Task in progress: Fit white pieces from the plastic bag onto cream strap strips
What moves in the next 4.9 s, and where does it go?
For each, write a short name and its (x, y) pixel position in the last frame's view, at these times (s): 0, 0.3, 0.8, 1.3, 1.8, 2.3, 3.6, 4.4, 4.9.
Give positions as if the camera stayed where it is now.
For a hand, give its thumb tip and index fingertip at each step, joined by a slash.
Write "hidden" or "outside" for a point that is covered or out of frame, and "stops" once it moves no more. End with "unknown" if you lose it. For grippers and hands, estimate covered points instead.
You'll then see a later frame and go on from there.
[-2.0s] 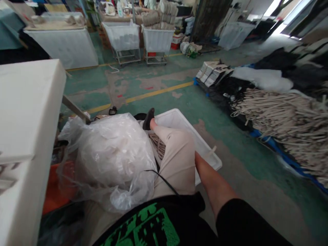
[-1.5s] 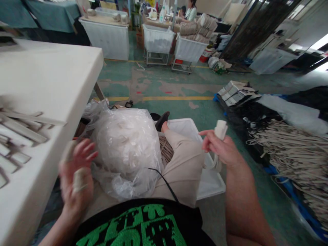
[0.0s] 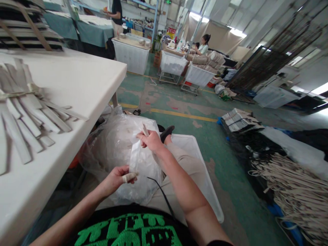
bunch of cream straps: (149, 139) (163, 136) (165, 132) (137, 155) (140, 152) (138, 151) (138, 168) (150, 163) (140, 159)
translucent white plastic sleeve: (135, 156) (142, 154) (141, 148) (126, 172) (130, 165) (130, 162) (124, 154) (123, 145) (130, 159)
left hand: (136, 176)/(135, 179) (131, 180)/(130, 185) (129, 179)/(126, 184) (130, 168)/(129, 173) (131, 171)/(130, 176) (133, 168)/(132, 174) (121, 158)/(121, 159) (118, 154)/(118, 152) (129, 161)/(130, 160)
right hand: (136, 136)/(138, 137) (152, 125)/(154, 127) (155, 117)/(155, 119) (124, 158)/(129, 160) (131, 154)/(132, 156) (130, 153)/(132, 154) (125, 166)/(127, 172) (140, 159)/(139, 165) (130, 161)/(132, 163)

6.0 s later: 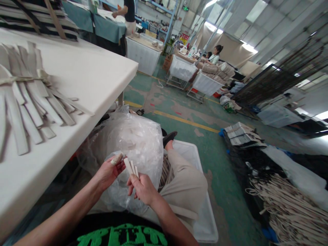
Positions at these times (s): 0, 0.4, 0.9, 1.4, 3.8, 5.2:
bunch of cream straps: (134, 175) (138, 170) (138, 161) (134, 165) (142, 159) (136, 162)
translucent white plastic sleeve: (124, 156) (127, 158) (119, 141) (112, 146) (145, 189) (122, 144)
single cream strap: hidden hidden (128, 154) (120, 157) (146, 194) (125, 153)
left hand: (124, 154)/(123, 157) (128, 159)/(130, 165) (124, 151)/(127, 156) (117, 149)/(119, 149) unknown
right hand: (130, 175)/(127, 185) (131, 168)/(127, 178) (131, 163)/(127, 168) (126, 163)/(125, 170) (134, 156)/(127, 162) (131, 158)/(129, 166)

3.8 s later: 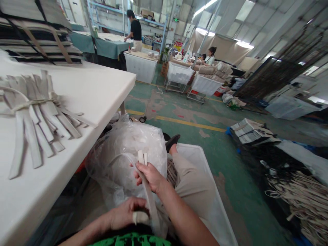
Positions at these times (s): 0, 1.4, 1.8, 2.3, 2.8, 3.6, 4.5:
bunch of cream straps: (145, 164) (139, 168) (137, 172) (148, 184) (157, 223) (236, 195) (228, 180)
translucent white plastic sleeve: (149, 195) (123, 152) (121, 159) (127, 177) (129, 173) (220, 153) hidden
single cream strap: (150, 200) (127, 159) (122, 159) (123, 171) (117, 158) (222, 158) hidden
right hand: (136, 162)/(130, 168) (133, 164)/(132, 172) (131, 168)/(132, 177) (139, 182)/(137, 189) (149, 230)/(153, 242) (236, 192)/(229, 199) (219, 170)/(213, 169)

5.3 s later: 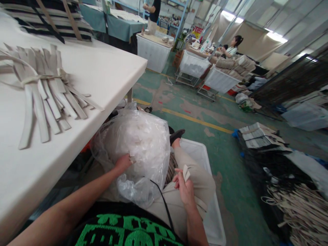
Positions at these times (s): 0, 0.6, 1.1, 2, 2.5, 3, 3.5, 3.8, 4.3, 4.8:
bunch of cream straps: (186, 178) (183, 173) (147, 166) (145, 152) (149, 144) (155, 133) (158, 125) (160, 120) (158, 154) (148, 165)
translucent white plastic sleeve: hidden (131, 173) (135, 170) (135, 162) (140, 152) (143, 154) (146, 149) (148, 143) (135, 167) (137, 161)
right hand: (180, 172)/(175, 171) (175, 168)/(170, 169) (135, 160)/(135, 168) (133, 155)/(135, 156) (138, 144)/(140, 146) (145, 130)/(146, 132) (149, 119)/(150, 122) (151, 112)/(151, 116) (146, 140)/(144, 145) (139, 165)/(141, 169)

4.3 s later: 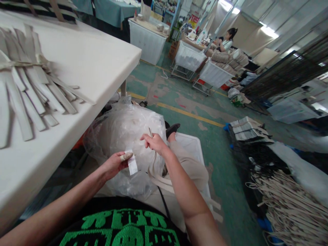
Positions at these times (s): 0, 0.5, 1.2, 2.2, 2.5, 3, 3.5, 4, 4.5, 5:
bunch of cream straps: (155, 148) (144, 160) (209, 184) (145, 162) (157, 170) (155, 166) (153, 166) (150, 170) (147, 168) (148, 167)
translucent white plastic sleeve: (132, 163) (133, 157) (129, 153) (138, 159) (129, 149) (122, 133) (123, 138) (122, 146) (127, 145) (128, 151)
single cream strap: hidden hidden hidden (140, 159) (142, 162) (139, 154) (134, 154) (131, 156) (131, 153) (132, 157)
left hand: (134, 155)/(132, 157) (134, 154)/(135, 154) (130, 150)/(130, 152) (139, 157)/(135, 160) (132, 149)/(130, 150) (140, 152)/(144, 154) (136, 154)/(142, 152) (128, 149)/(133, 147) (131, 150)/(137, 150) (130, 152)/(136, 152)
right hand: (142, 135)/(140, 140) (136, 160)/(138, 164) (204, 172)/(191, 177) (143, 158)/(141, 155) (149, 165)/(148, 174) (149, 164)/(148, 172) (145, 165)/(145, 175) (141, 167)/(140, 175) stops

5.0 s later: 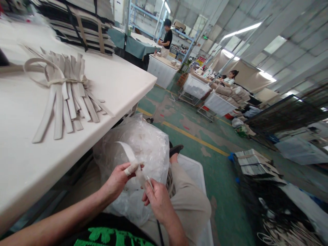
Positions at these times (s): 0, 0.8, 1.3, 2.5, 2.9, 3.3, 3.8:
bunch of cream straps: (151, 184) (158, 200) (165, 187) hidden (156, 169) (166, 180) (190, 188)
translucent white plastic sleeve: (135, 165) (145, 181) (142, 180) (138, 227) (140, 224) (150, 182) (155, 187)
single cream strap: (138, 172) (147, 186) (143, 183) (139, 229) (140, 224) (153, 179) (162, 185)
left hand: (138, 165)/(142, 167) (151, 185)/(154, 189) (149, 187)/(145, 195) (133, 152)/(135, 149) (147, 164)/(152, 165) (154, 187)/(152, 187) (152, 193)/(149, 192)
right hand: (145, 182)/(142, 192) (153, 197)/(151, 209) (158, 183)/(153, 190) unknown

